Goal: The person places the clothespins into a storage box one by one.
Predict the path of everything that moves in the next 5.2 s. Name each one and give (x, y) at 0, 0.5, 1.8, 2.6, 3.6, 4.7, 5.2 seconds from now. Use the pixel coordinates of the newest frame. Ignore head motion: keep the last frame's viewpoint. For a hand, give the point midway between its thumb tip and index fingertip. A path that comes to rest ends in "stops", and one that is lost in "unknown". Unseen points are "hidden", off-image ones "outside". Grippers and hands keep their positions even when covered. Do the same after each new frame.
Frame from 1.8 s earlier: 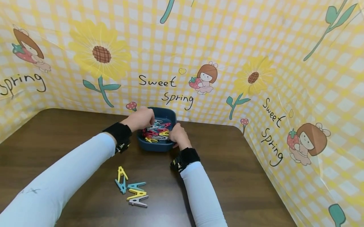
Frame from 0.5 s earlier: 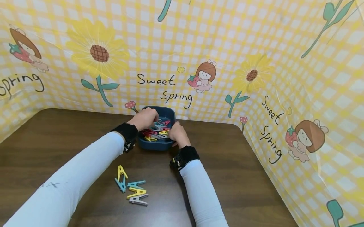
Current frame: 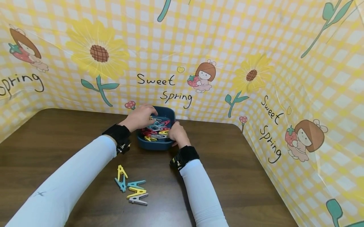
yellow clothespin: (122, 172) (122, 172) (122, 174) (128, 169) (133, 167) (148, 119) (148, 123)
left hand: (151, 118) (141, 118) (122, 172) (127, 169) (133, 167) (144, 115) (144, 116)

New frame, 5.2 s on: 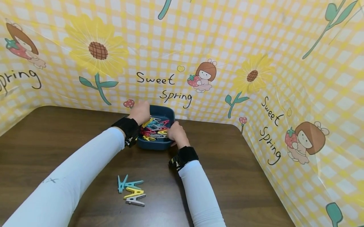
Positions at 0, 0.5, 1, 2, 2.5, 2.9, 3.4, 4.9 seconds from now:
teal clothespin: (134, 185) (134, 185) (134, 185) (134, 185) (134, 185) (134, 185) (133, 184) (144, 170)
left hand: (143, 115) (144, 116) (144, 118) (139, 132) (144, 168) (140, 178) (136, 179) (147, 168)

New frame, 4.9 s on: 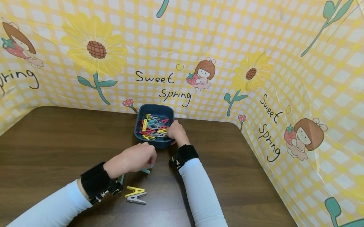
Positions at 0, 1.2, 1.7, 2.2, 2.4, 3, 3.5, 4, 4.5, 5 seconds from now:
teal clothespin: (144, 169) (156, 117) (154, 119) stops
left hand: (147, 167) (151, 114) (152, 112) (154, 108) (151, 111) (137, 132) (125, 169) (121, 177) (121, 180) (125, 177)

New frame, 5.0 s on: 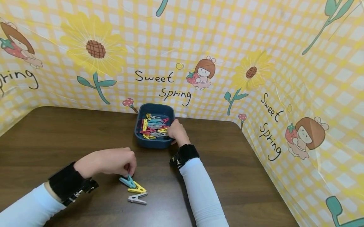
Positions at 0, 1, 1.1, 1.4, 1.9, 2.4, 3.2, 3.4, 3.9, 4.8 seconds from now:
teal clothespin: (129, 182) (144, 154) (147, 144) (152, 124) (156, 121) (160, 124) stops
left hand: (126, 177) (138, 149) (139, 141) (142, 123) (145, 119) (154, 120) (159, 119) (157, 120) (149, 129) (136, 183)

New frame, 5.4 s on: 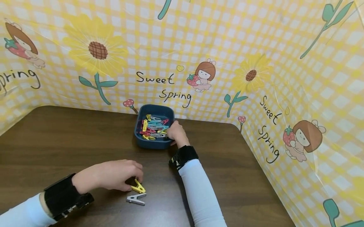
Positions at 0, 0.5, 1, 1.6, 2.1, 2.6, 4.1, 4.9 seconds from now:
yellow clothespin: (139, 187) (140, 187) (145, 164) (152, 124) (155, 130) stops
left hand: (131, 188) (132, 188) (137, 163) (144, 127) (149, 128) (152, 124) (143, 200) (137, 202)

